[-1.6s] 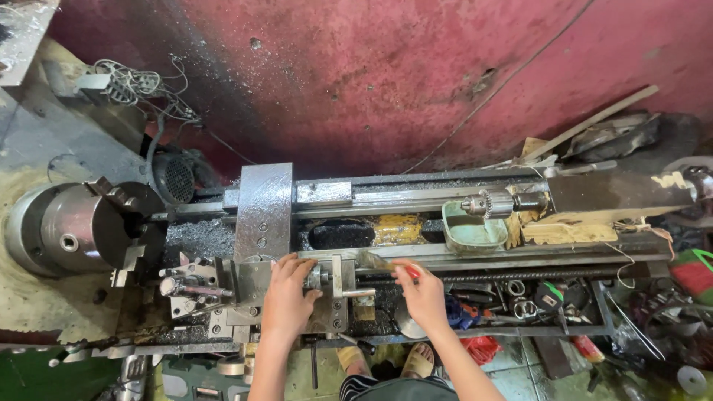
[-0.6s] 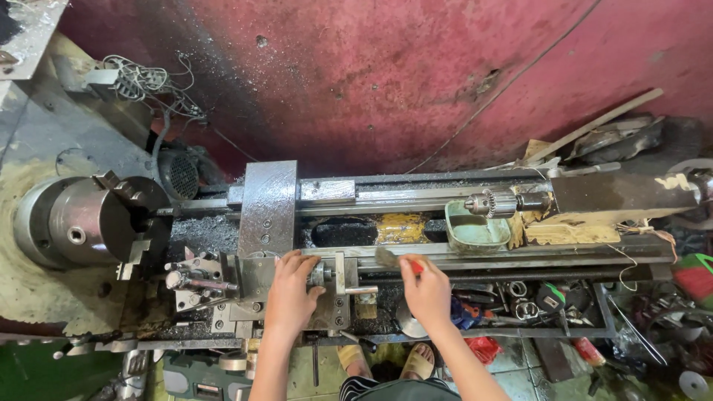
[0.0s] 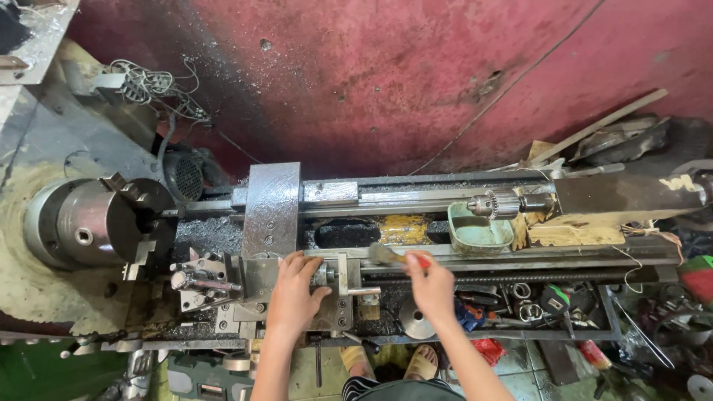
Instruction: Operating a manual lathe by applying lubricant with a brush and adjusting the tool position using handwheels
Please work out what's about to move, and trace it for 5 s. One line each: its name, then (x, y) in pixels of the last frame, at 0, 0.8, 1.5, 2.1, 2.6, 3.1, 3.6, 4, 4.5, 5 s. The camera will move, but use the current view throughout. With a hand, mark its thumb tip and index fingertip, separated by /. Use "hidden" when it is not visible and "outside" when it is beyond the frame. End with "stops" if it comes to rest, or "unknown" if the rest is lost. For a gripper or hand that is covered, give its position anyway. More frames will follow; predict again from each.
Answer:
red-handled brush: (400, 257) (427, 267) (387, 254) (395, 265) (428, 255) (432, 259) (422, 262) (417, 259) (403, 259) (387, 259)
right hand: (410, 257)/(406, 255) (430, 267)/(426, 267) (397, 252)/(393, 251) (408, 266)/(402, 263) (437, 257)/(431, 254) (440, 261)/(436, 256) (428, 265)/(424, 260) (425, 262)/(419, 259) (411, 257)/(408, 258) (395, 261)/(389, 259)

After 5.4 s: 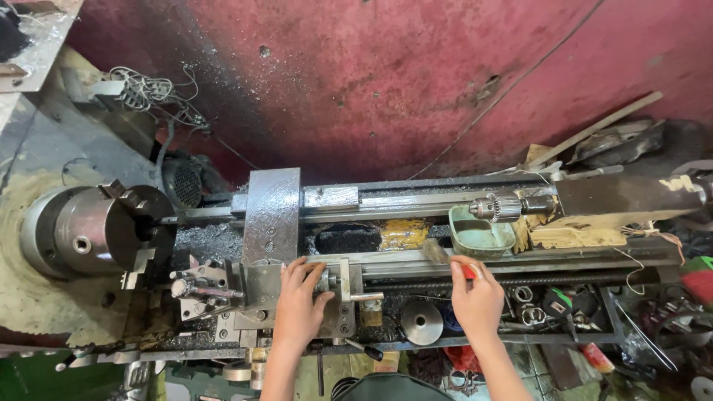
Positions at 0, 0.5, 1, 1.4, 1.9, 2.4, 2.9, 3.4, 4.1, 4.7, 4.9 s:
red-handled brush: (449, 261) (385, 262) (368, 252) (435, 261) (450, 258) (406, 274) (489, 266) (490, 239) (452, 251) (382, 258) (423, 258)
right hand: (458, 266)/(453, 262) (393, 263)/(389, 262) (376, 246)/(374, 247) (443, 264)/(438, 259) (458, 265)/(453, 259) (413, 277)/(406, 274) (483, 268)/(484, 258) (492, 248)/(496, 241) (455, 264)/(456, 256) (393, 252)/(387, 254) (434, 255)/(430, 255)

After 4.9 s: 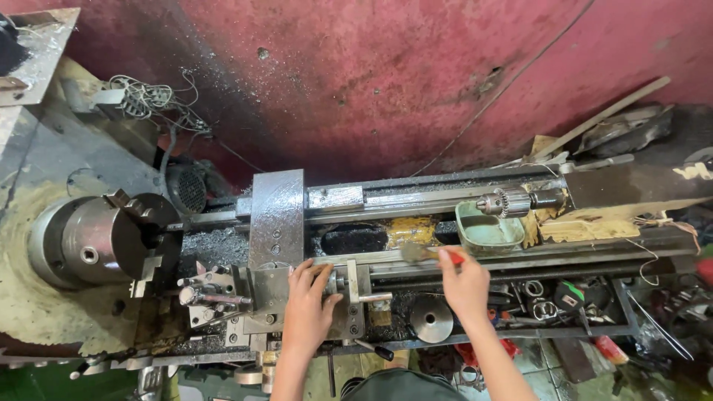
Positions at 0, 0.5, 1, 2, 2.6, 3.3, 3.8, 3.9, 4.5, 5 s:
red-handled brush: (431, 255) (372, 252) (412, 255) (458, 265) (362, 249) (431, 262) (431, 256) (418, 257) (433, 256) (432, 259)
right hand: (442, 252)/(437, 252) (383, 253)/(376, 250) (423, 250)/(420, 250) (462, 271)/(461, 266) (370, 245)/(365, 244) (447, 264)/(440, 261) (444, 261)/(439, 256) (429, 261)/(424, 256) (445, 256)/(440, 255) (431, 258)/(428, 257)

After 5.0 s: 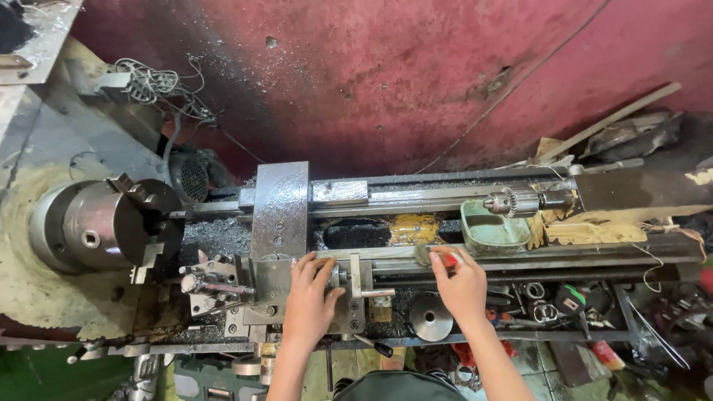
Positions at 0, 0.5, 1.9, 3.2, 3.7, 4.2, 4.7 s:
red-handled brush: (436, 257) (441, 255) (432, 258) (423, 244) (393, 235) (440, 254) (460, 284)
left hand: (339, 286)/(333, 259) (340, 287)/(332, 258) (339, 286)/(333, 260) (339, 287)/(332, 260) (341, 286)/(333, 257) (427, 225)/(425, 207) (471, 223)/(456, 225)
right hand: (435, 256)/(432, 255) (442, 251)/(438, 252) (436, 256)/(430, 256) (421, 248)/(420, 241) (391, 237)/(389, 227) (438, 266)/(437, 253) (455, 291)/(455, 276)

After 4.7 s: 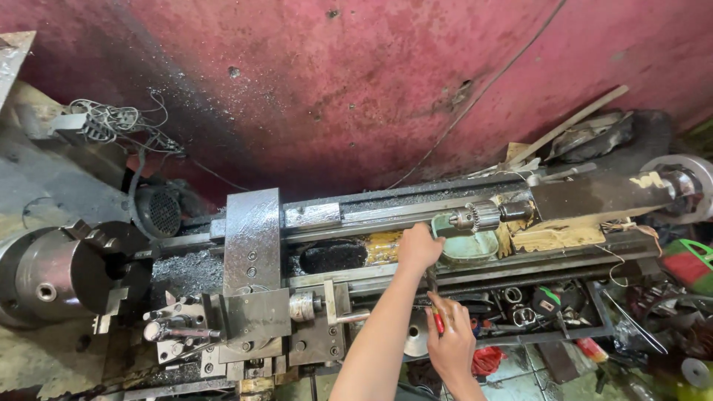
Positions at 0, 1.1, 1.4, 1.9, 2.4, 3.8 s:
red-handled brush: (435, 301) (434, 291) (435, 290) (437, 283) (455, 261) (456, 244)
pale green plastic oil tub: (466, 238) (314, 219) (296, 215) (261, 227) (249, 229) (249, 230)
left hand: (442, 238)/(428, 241) (282, 233)/(278, 219) (268, 229)/(264, 218) (232, 244)/(223, 230) (240, 237)/(206, 230) (314, 320)/(319, 291)
right hand: (430, 309)/(429, 294) (430, 307)/(430, 290) (431, 303)/(431, 287) (437, 297)/(436, 281) (453, 271)/(453, 262) (452, 245)/(450, 241)

